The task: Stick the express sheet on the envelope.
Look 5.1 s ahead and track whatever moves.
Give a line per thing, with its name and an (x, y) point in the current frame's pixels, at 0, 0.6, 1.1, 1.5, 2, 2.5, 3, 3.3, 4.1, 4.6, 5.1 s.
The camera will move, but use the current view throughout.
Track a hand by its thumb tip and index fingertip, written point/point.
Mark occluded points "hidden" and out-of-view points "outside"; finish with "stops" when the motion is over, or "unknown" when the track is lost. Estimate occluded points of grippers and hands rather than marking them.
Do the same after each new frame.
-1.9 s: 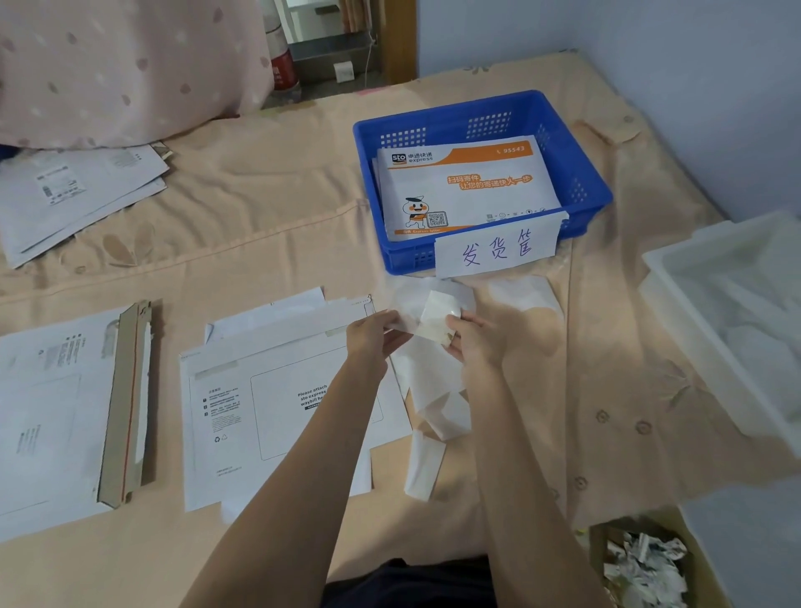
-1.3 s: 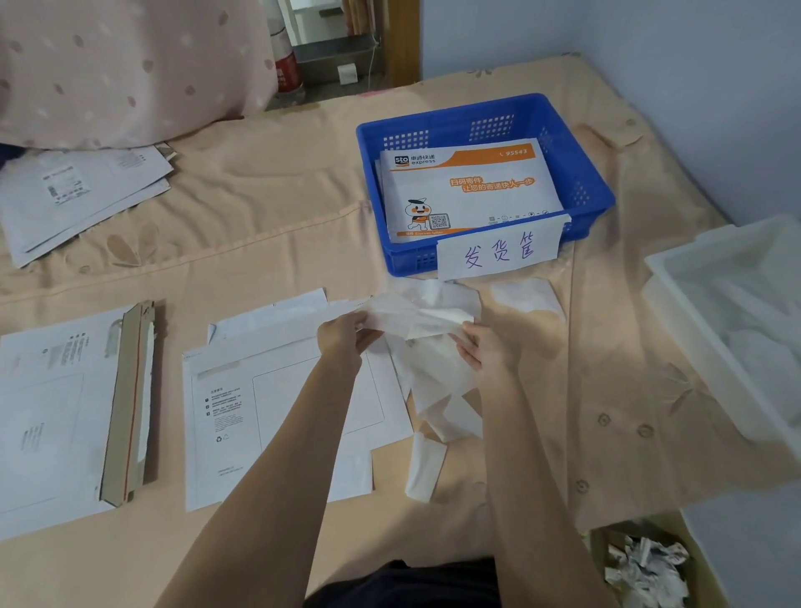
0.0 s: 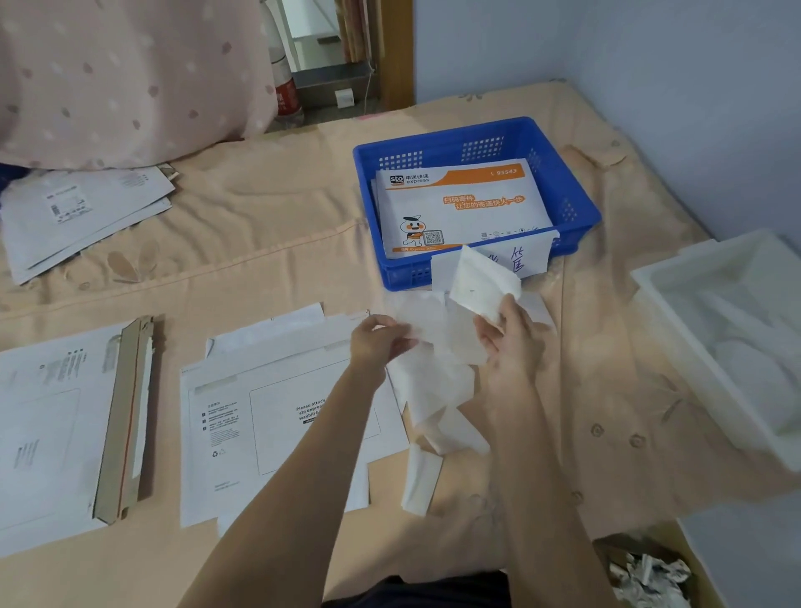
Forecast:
printed express shipping label: (483, 283) (370, 311) (312, 392) (303, 408) (302, 398) (304, 398) (305, 397) (301, 398) (302, 408) (306, 419) (309, 421)
translucent label backing paper: (432, 322) (461, 328) stops
left hand: (407, 329)/(396, 325) (353, 305)/(359, 311) (304, 363)/(300, 386) (284, 384)/(292, 400) (283, 379)/(282, 397) (284, 379)/(284, 397) (284, 380)/(285, 398) (285, 380)/(281, 405) (303, 422)/(278, 412) (309, 463)/(289, 381) (306, 469)/(288, 381)
right hand: (503, 297)/(498, 305) (374, 332)/(381, 320) (325, 376)/(312, 357) (315, 387)/(317, 361) (325, 395)/(319, 370) (324, 393)/(317, 369) (323, 392)/(319, 369) (322, 393)/(309, 374) (324, 421)/(322, 383) (311, 463)/(323, 375) (339, 457)/(323, 373)

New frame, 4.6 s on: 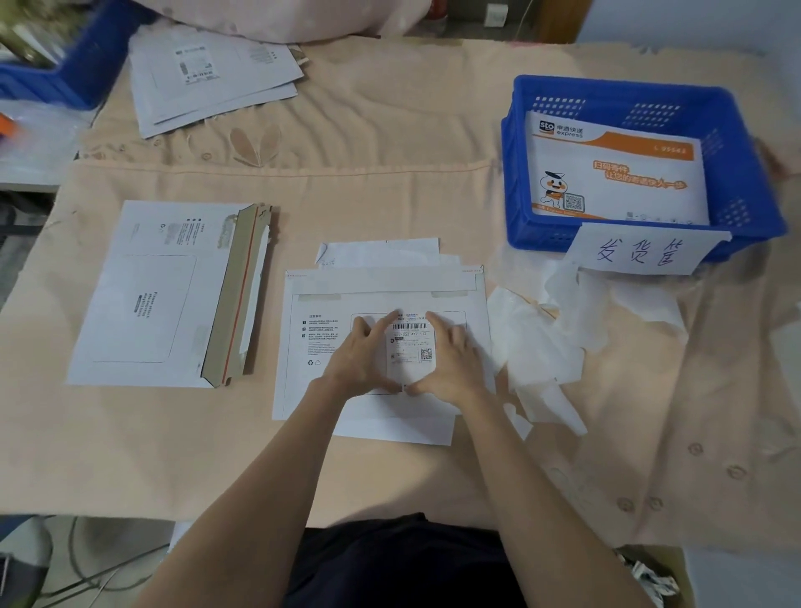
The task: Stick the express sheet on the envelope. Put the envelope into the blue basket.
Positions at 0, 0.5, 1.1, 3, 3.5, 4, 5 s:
printed express shipping label: (411, 350) (412, 353) (418, 353) (403, 307) hidden hidden hidden
white and orange express envelope: (384, 340) (384, 340) (385, 342) (388, 321) (451, 283) (482, 242) (577, 287)
left hand: (402, 390)/(397, 308) (398, 395)/(398, 308) (412, 331)/(412, 317) (486, 268)/(458, 247) (521, 232)/(504, 220) (522, 158)/(510, 120) (521, 217)/(485, 213)
right hand: (403, 391)/(429, 312) (428, 393)/(429, 310) (486, 340)/(473, 316) unknown

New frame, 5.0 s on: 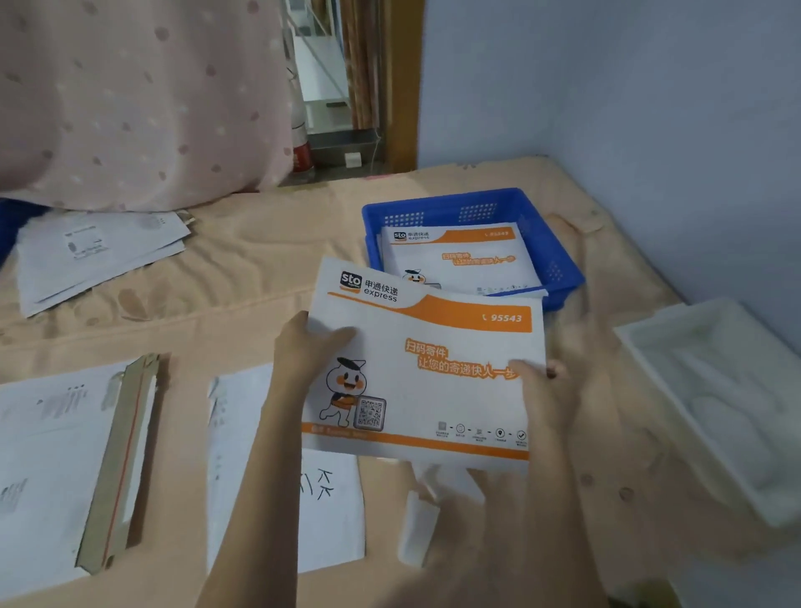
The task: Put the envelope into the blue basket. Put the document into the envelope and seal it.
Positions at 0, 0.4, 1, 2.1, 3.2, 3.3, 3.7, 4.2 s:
white and orange express envelope: (423, 367) (460, 276) (454, 252) (458, 279) (467, 264) stops
white envelope with brown flap: (60, 474) (60, 474) (60, 474) (60, 474) (60, 474) (60, 474) (60, 474) (103, 481)
left hand: (354, 325)/(329, 326) (399, 239)/(379, 243) (412, 225)/(391, 216) (421, 271)/(397, 238) (289, 316)/(295, 308) (253, 333)/(260, 325) (95, 450)/(82, 443) (97, 482)/(63, 479)
right hand: (513, 363)/(526, 367) (541, 253)/(576, 247) (512, 222)/(534, 213) (490, 270)/(524, 255) (358, 308)/(352, 305) (328, 322)/(322, 319) (199, 406)/(190, 407) (122, 476)/(118, 473)

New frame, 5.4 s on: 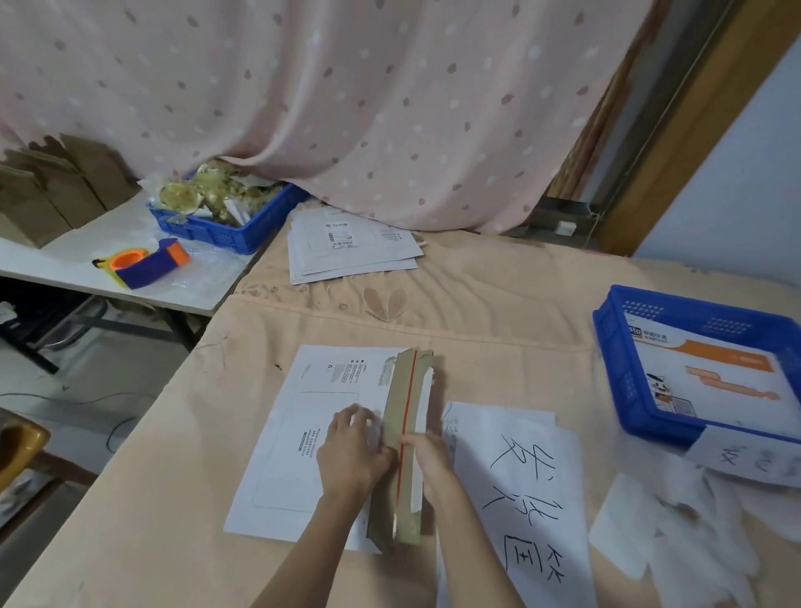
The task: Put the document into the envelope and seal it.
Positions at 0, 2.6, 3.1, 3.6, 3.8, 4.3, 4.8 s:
white envelope with brown flap: (330, 445) (370, 443) (373, 438) (375, 457) (392, 454) (420, 473) (409, 467)
sheet with large handwritten characters: (519, 508) (519, 508) (519, 508) (519, 508) (519, 508) (524, 525) (526, 515)
left hand: (389, 442)/(374, 415) (391, 394)/(414, 372) (387, 387)/(413, 365) (397, 418)/(418, 386) (427, 427)/(449, 394) (462, 444)/(484, 420) (454, 435)/(474, 414)

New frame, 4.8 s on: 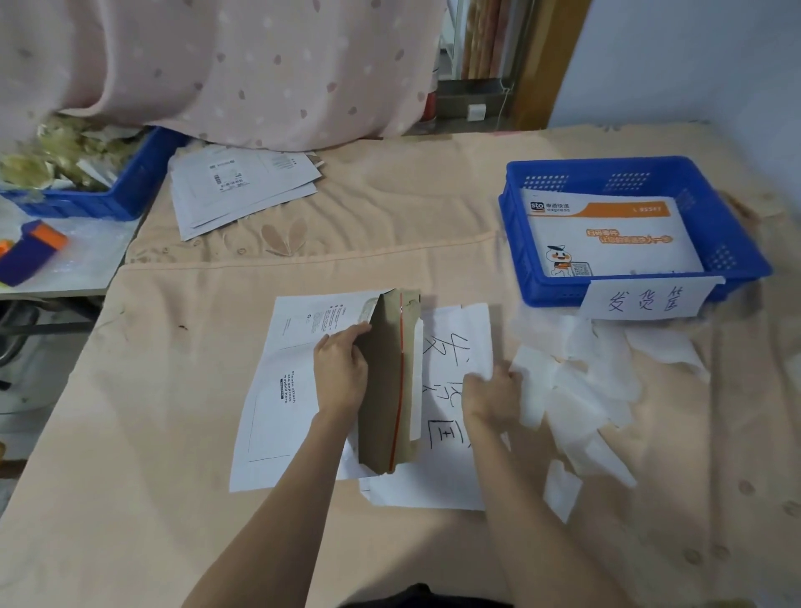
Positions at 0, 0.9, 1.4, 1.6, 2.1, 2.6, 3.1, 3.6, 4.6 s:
white envelope with brown flap: (325, 387) (306, 377) (320, 382) (320, 383) (321, 382) (327, 381) (328, 377) (332, 370) (335, 368)
sheet with large handwritten characters: (438, 401) (435, 371) (430, 360) (422, 362) (418, 364) (420, 357) (425, 358) (420, 353) (439, 353)
left hand: (341, 349)/(361, 324) (331, 352)/(355, 323) (344, 354)/(367, 320) (346, 354)/(369, 321) (349, 351)/(369, 318) (349, 352)/(371, 319) (353, 356)/(376, 321) (356, 349)/(384, 315) (354, 342)/(374, 308)
right hand: (483, 381)/(495, 373) (481, 336)/(480, 334) (472, 317)/(466, 314) (469, 320)/(466, 317) (435, 342)/(453, 321) (430, 334)/(440, 324) (433, 341)/(445, 319) (432, 335)/(446, 316) (373, 428)/(375, 350)

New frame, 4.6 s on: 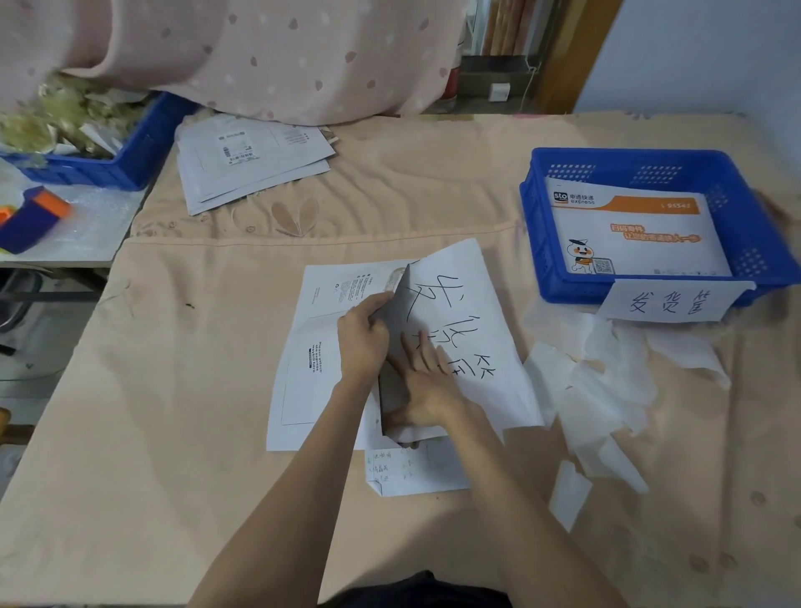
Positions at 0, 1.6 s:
left hand: (367, 331)/(388, 297) (381, 326)/(407, 288)
right hand: (382, 419)/(387, 339) (403, 387)/(392, 331)

